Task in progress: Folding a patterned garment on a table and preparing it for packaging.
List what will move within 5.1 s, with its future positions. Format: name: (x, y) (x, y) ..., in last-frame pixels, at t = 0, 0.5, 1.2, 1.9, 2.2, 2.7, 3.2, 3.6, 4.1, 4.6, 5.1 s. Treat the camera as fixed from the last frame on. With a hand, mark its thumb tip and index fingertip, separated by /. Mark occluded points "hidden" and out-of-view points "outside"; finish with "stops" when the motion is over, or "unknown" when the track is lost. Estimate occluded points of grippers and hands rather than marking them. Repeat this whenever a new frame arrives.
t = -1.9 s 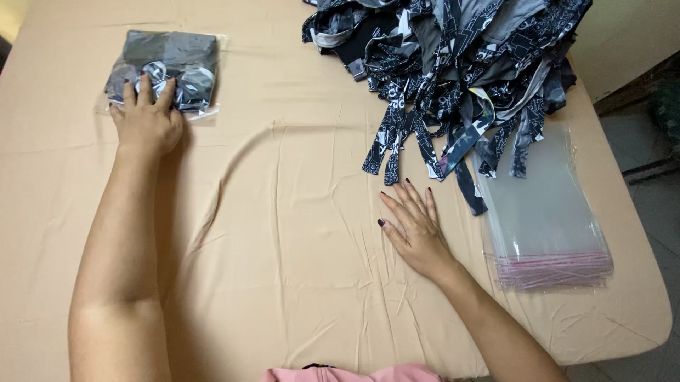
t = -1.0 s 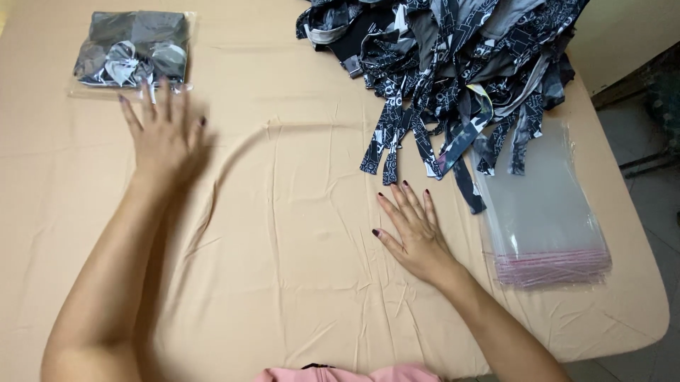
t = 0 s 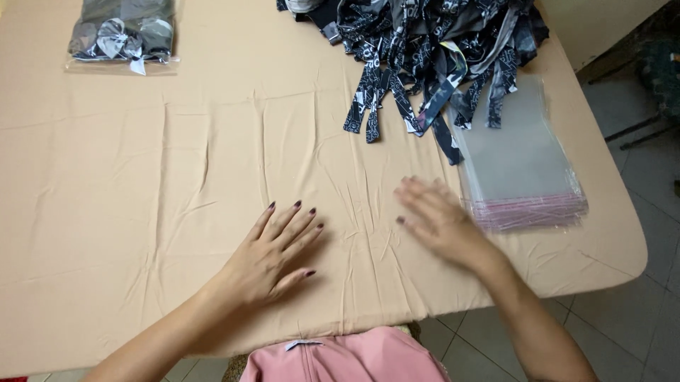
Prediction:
black and white patterned garment with ties: hidden hidden outside (396, 30) (338, 112) (341, 162) (337, 168) (332, 147) (326, 151) (309, 143) (311, 147)
left hand: (312, 272)/(321, 227) (336, 224)/(343, 198) (330, 224)/(338, 195) (313, 198)/(322, 168) (305, 187)/(286, 141) (313, 200)/(315, 183) (309, 203)/(313, 195) (314, 216)/(324, 200) (305, 202)/(310, 189) (245, 112)/(251, 111) (320, 200)/(308, 172)
right hand: (403, 220)/(394, 193) (458, 171)/(471, 147) outside (375, 76)/(378, 102) (370, 182)/(345, 193) (399, 167)/(379, 160) (385, 164)/(384, 155) (359, 66)/(351, 58) (372, 201)/(382, 180) (429, 145)/(416, 122) (397, 144)/(389, 128)

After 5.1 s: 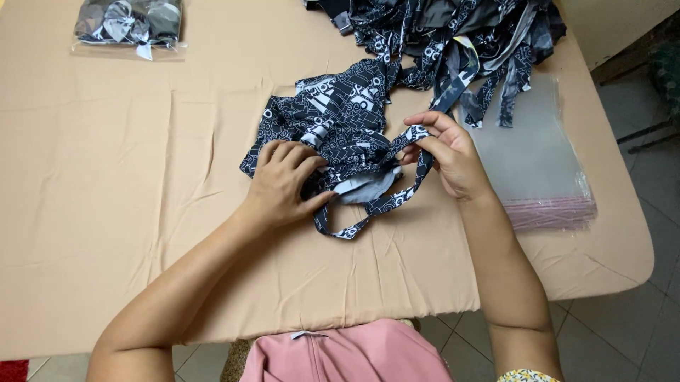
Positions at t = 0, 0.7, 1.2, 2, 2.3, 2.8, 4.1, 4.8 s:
black and white patterned garment with ties: (329, 138) (294, 116) (303, 129) (372, 119) (363, 171) (339, 170) (336, 127) (330, 124)
left hand: (336, 191)/(325, 163) (224, 61)/(229, 62) (243, 85)/(250, 76) (330, 169)/(349, 143) (356, 137)/(356, 117) (278, 136)/(281, 124) (299, 134)/(306, 130) (286, 118)/(262, 82)
right hand: (417, 137)/(409, 120) (554, 86)/(555, 74) (369, 155)/(374, 131) (440, 37)/(435, 20) (361, 120)/(342, 111) (420, 189)/(414, 180) (455, 135)/(447, 126) (484, 145)/(490, 110)

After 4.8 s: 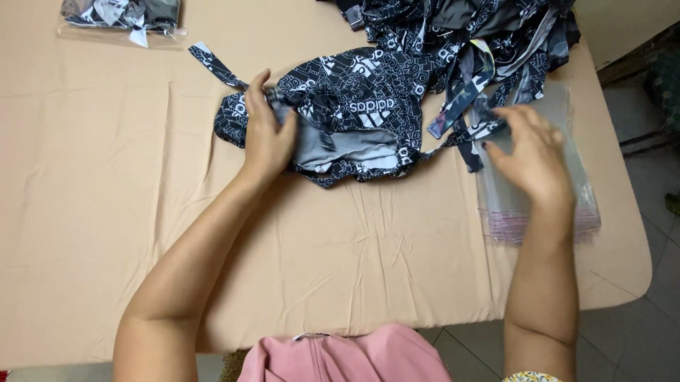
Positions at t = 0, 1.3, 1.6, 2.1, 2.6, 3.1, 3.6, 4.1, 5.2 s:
left hand: (288, 110)/(264, 71) (330, 89)/(336, 71) (328, 113)/(339, 110) (340, 121)/(340, 111) (339, 122)/(340, 123) (344, 138)/(340, 142) (323, 105)/(334, 107) (319, 110)/(314, 71) (318, 98)/(311, 78)
right hand: (490, 147)/(498, 111) (351, 88)/(345, 68) (363, 89)/(345, 65) (343, 95)/(341, 87) (359, 87)/(357, 80) (478, 17)/(464, 7) (424, 26)/(390, 42) (357, 79)/(354, 81) (341, 94)/(339, 85)

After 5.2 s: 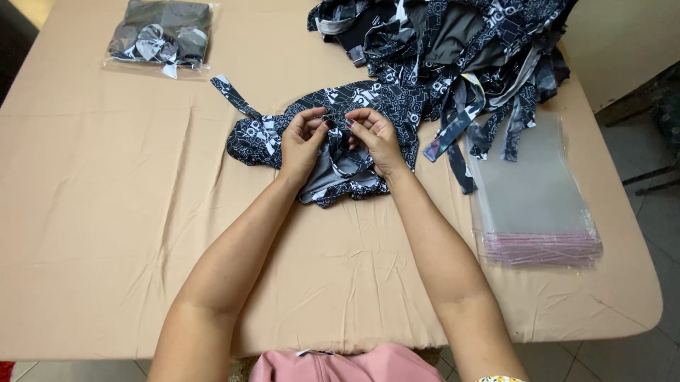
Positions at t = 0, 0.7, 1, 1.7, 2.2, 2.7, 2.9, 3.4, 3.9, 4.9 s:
left hand: (329, 126)/(323, 108) (337, 128)/(336, 113) (337, 129)/(338, 116) (339, 128)/(340, 119) (341, 141)/(346, 121) (324, 122)/(321, 110) (314, 116)/(309, 105) (328, 123)/(322, 112) (339, 134)/(336, 120) (337, 138)/(338, 122)
right hand: (350, 122)/(349, 115) (345, 124)/(350, 119) (347, 120)/(354, 117) (346, 122)/(345, 118) (357, 113)/(358, 111) (357, 111)/(353, 105) (336, 133)/(336, 120) (336, 129)/(340, 123) (341, 122)/(345, 115) (354, 117)/(358, 116)

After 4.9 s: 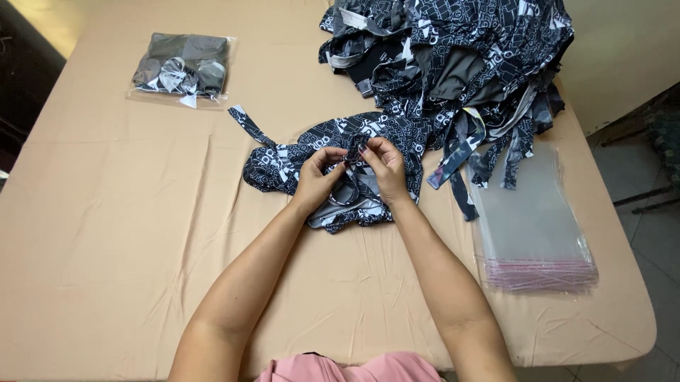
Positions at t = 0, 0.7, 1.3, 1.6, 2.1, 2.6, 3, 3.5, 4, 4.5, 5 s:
right hand: (362, 148)/(365, 147) (354, 161)/(353, 138) (349, 163)/(354, 149) (348, 163)/(353, 148) (351, 163)/(352, 158) (361, 159)/(361, 165) (358, 166)/(362, 170) (355, 169)/(360, 174) (357, 163)/(360, 167) (354, 160)/(352, 154) (360, 158)/(355, 155)

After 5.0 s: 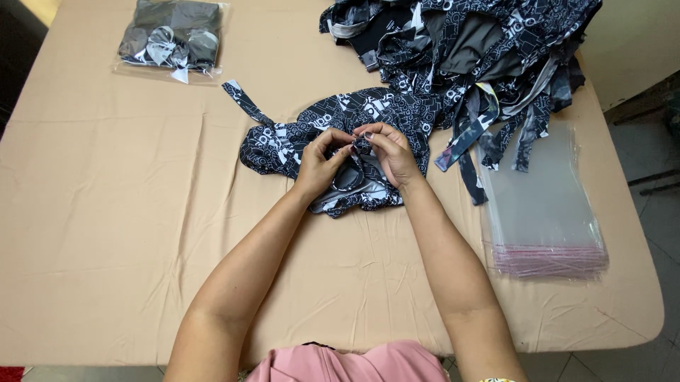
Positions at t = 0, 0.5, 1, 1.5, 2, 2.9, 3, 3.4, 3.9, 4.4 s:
right hand: (366, 136)/(361, 133) (366, 135)/(361, 131) (365, 134)/(358, 130) (364, 135)/(359, 130) (364, 136)/(359, 133) (366, 133)/(363, 130) (369, 129)/(368, 126) (367, 133)/(368, 117) stops

